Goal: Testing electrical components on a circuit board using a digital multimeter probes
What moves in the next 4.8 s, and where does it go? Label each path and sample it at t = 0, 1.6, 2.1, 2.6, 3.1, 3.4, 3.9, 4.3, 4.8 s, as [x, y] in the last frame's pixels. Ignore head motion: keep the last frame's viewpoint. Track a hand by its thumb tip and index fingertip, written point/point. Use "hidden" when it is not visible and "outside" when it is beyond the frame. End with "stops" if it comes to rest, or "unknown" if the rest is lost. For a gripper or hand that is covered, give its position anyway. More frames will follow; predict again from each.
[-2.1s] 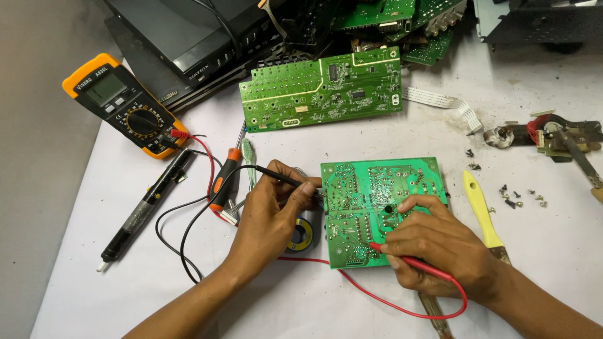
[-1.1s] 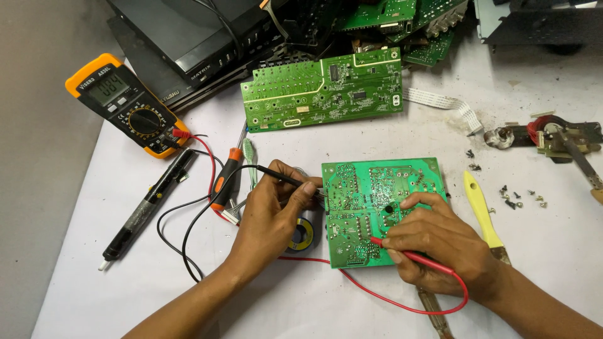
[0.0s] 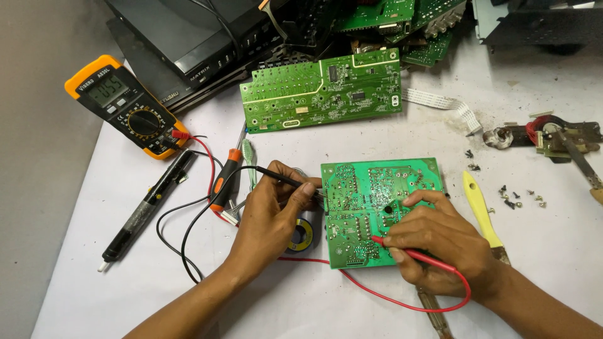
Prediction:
red multimeter probe: [410, 252] hidden [318, 317] stops
black multimeter probe: [287, 180] [285, 182] [285, 184] [283, 186] [280, 181] [271, 181] [230, 160] [215, 178] [219, 178]
left hand: [310, 186]/[302, 187] [310, 185]/[302, 188] [310, 185]/[302, 189] [308, 187]/[303, 192] [302, 182]/[300, 190] [287, 175]/[287, 183] [239, 157]/[231, 175] [227, 166]/[202, 201] [292, 193]/[264, 214]
right hand: [392, 245]/[389, 245] outside [350, 325]/[327, 322] [347, 308]/[316, 309] [349, 309]/[312, 311] [348, 317]/[332, 320] outside/[331, 335] outside/[330, 338] [363, 319]/[399, 324]

